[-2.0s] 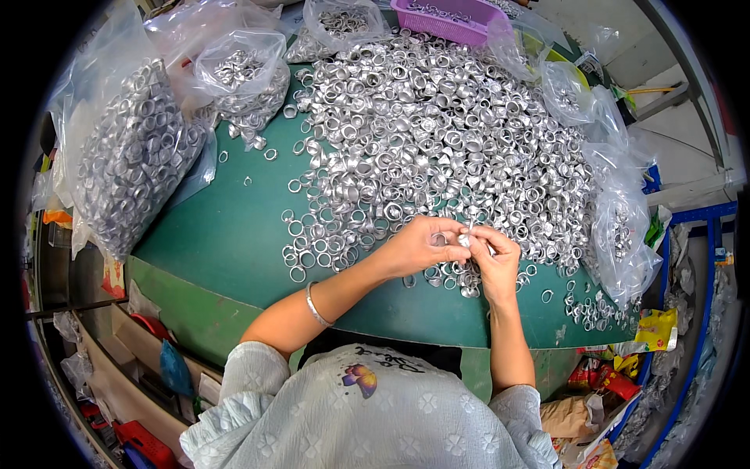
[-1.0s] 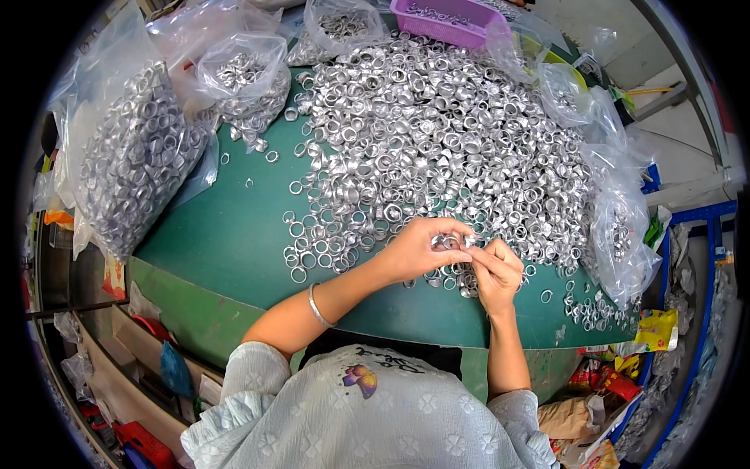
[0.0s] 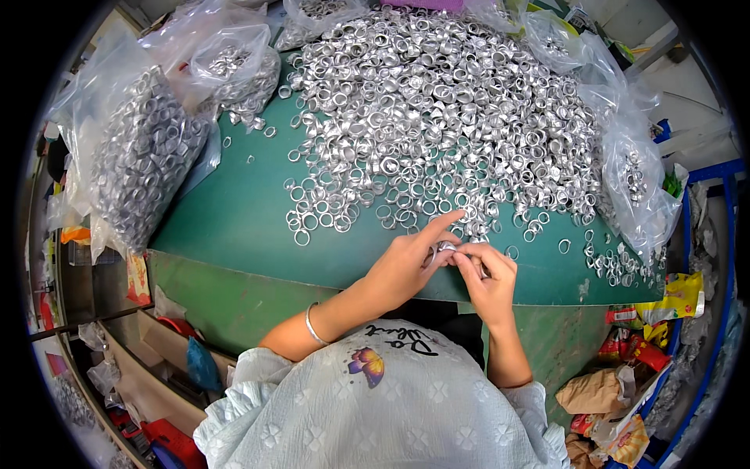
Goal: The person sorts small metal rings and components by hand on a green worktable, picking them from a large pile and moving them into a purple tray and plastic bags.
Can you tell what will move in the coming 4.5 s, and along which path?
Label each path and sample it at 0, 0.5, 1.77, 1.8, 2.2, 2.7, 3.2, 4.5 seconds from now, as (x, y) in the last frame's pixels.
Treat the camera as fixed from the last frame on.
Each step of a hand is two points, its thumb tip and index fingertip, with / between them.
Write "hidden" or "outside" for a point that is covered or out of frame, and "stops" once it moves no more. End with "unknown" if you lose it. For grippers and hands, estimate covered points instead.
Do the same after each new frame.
handful of silver rings: (430, 254) (423, 257) (425, 269) (423, 267) (420, 267) (417, 276) (421, 279) (424, 266)
left hand: (447, 254)/(460, 213) (435, 255)/(448, 249) (451, 283)/(460, 258) (450, 281)/(458, 256) (449, 282)/(454, 257) (451, 297)/(452, 274) (448, 284)/(451, 265) (439, 267)/(448, 263)
right hand: (458, 254)/(458, 250) (490, 249)/(493, 239) (466, 265)/(449, 267) (466, 264)/(449, 264) (463, 281)/(460, 267) (455, 294)/(452, 285) (510, 267)/(497, 269) (481, 254)/(493, 237)

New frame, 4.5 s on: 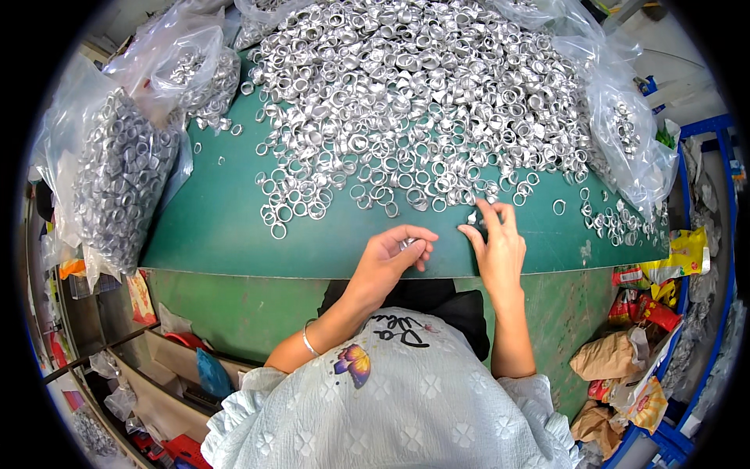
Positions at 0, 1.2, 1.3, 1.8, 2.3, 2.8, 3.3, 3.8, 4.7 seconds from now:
handful of silver rings: (408, 244) (409, 249) (406, 244) (411, 254) (414, 259) (421, 261) (421, 261) (421, 267) hidden
silver ring: hidden hidden hidden (478, 215) (461, 244) (462, 248) (472, 243) (468, 279) hidden
left hand: (424, 243)/(433, 238) (433, 251)/(440, 249) (428, 244)/(437, 243) (428, 253)/(445, 247) (442, 269)/(450, 220) (433, 273)/(437, 199) (434, 271)/(436, 202) (435, 268)/(433, 212) (415, 232)/(435, 213)
right hand: (469, 225)/(481, 205) (465, 251)/(464, 242) (493, 240)/(505, 224) (476, 220)/(486, 205) (465, 244)/(462, 234) (472, 245)/(460, 238) (482, 234)/(464, 235) (463, 246)/(451, 250) (563, 40)/(564, 55)

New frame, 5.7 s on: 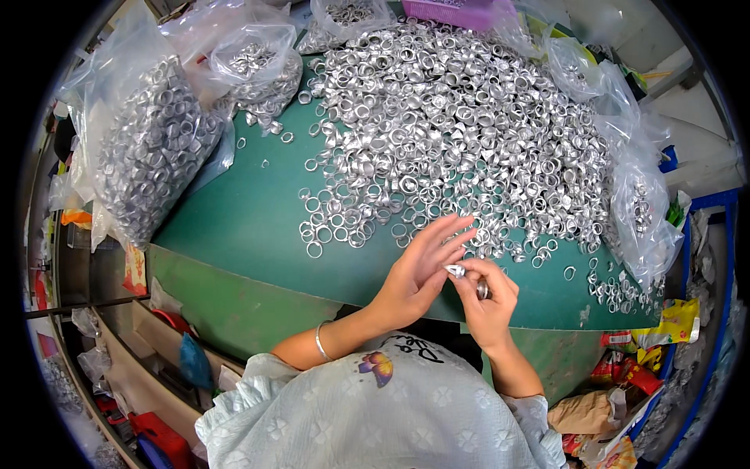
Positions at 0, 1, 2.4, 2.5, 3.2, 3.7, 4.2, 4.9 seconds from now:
silver ring: hidden hidden (455, 280) (454, 281) (447, 274) (451, 272) (520, 217) hidden
left hand: (446, 275)/(454, 213) (306, 94)/(301, 78) (444, 288)/(456, 270) (444, 288)/(457, 270) (442, 280)/(456, 265) (442, 269)/(458, 271) (450, 270)/(467, 274) (446, 287)/(463, 277)
right hand: (454, 275)/(460, 264) (458, 272)/(454, 266) (462, 286)/(460, 265) (464, 286)/(461, 267) (465, 291)/(466, 284) (448, 299)/(453, 283) (514, 225)/(513, 211) (487, 268)/(507, 231)

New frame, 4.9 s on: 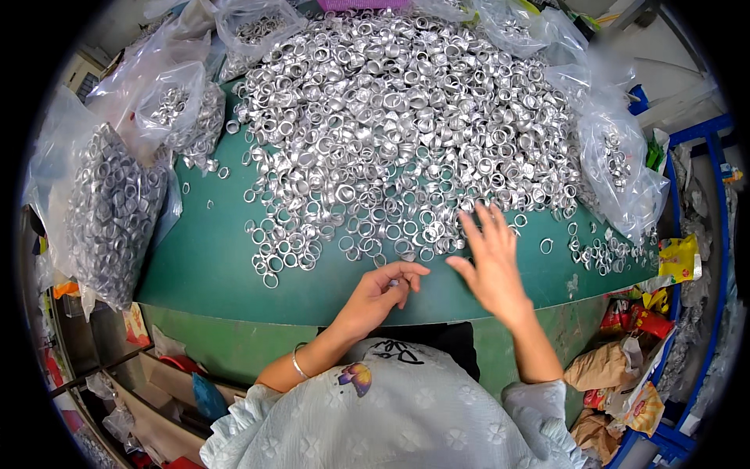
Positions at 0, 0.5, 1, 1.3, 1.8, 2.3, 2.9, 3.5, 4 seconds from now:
silver ring: hidden hidden (486, 231) (447, 267) (446, 293) (438, 285) (423, 277) (425, 297) hidden
small bunch of silver rings: hidden hidden (386, 287) (411, 271) (413, 274) (412, 287) (411, 283) (410, 295) (411, 283)
left hand: (409, 289)/(425, 276) (377, 277)/(388, 267) (404, 282)/(415, 274) (434, 272)/(439, 250) (416, 274)/(428, 265) (416, 286)/(428, 272) (420, 290)/(418, 275) (417, 298)/(422, 261) (402, 265)/(433, 257)
right hand: (451, 259)/(465, 216) (457, 253)/(452, 247) (493, 225)/(488, 222) (453, 259)/(441, 261) (459, 281)/(457, 273) (441, 278)/(434, 278) (446, 287)/(450, 268) (419, 310)/(430, 285) (415, 306)/(417, 299)

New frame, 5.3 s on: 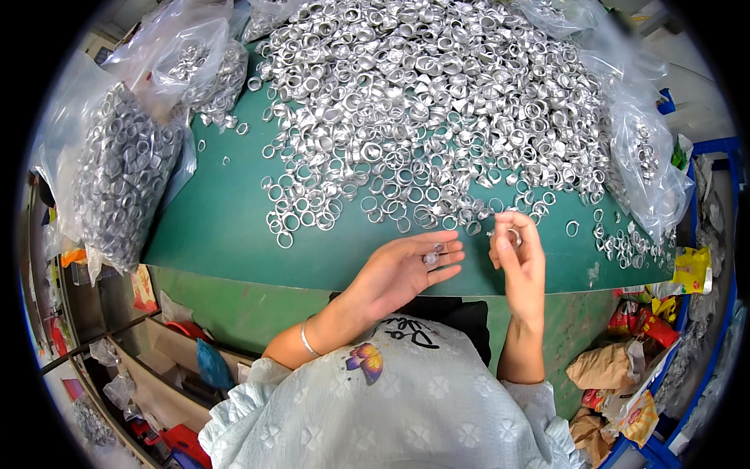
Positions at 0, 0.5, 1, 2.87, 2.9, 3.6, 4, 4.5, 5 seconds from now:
small bunch of silver rings: (431, 256) (438, 245) (447, 254) hidden hidden hidden hidden hidden hidden
left hand: (434, 241)/(457, 234) (427, 227)/(468, 233) (450, 259)/(466, 228) (155, 85)/(164, 92) (151, 85)/(159, 90) (423, 220)/(432, 189) (397, 220)/(417, 194) (371, 203)/(379, 173) (429, 245)/(461, 230)
right hand: (499, 235)/(495, 220) (433, 275)/(430, 258) (453, 263)/(453, 244) (474, 232)/(471, 209) (474, 231)/(470, 209) (473, 226)/(495, 182) (443, 264)/(435, 226) (496, 187)/(500, 179) (618, 247)/(623, 248)

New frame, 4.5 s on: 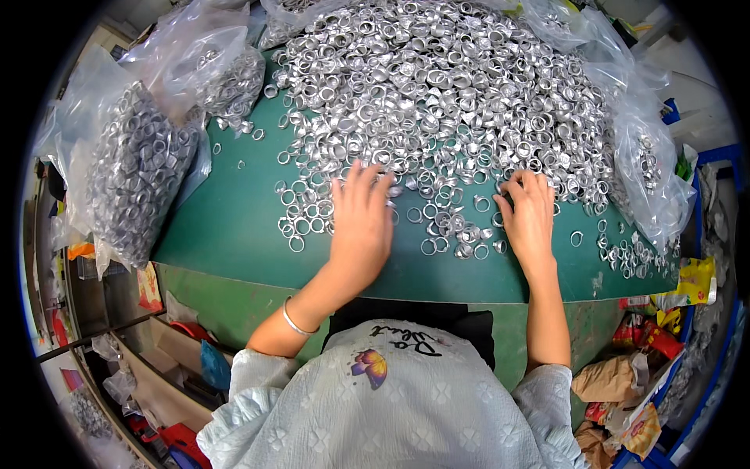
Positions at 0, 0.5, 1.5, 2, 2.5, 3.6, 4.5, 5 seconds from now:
silver ring: hidden hidden hidden hidden hidden (498, 234) (473, 262) (509, 250)
left hand: (384, 210)/(392, 182) (439, 253)/(469, 239) (421, 246)/(437, 234) (458, 212)/(469, 192) (467, 215)/(472, 206) (448, 266)/(468, 258) (464, 271)/(470, 264) (438, 265)/(449, 267)
right hand: (504, 198)/(508, 190) (622, 257)/(626, 258) (506, 230)/(533, 202) (514, 234)/(519, 221) (505, 231)/(510, 216) (497, 242)/(501, 235) (475, 275)/(480, 265) (508, 252)/(502, 230)

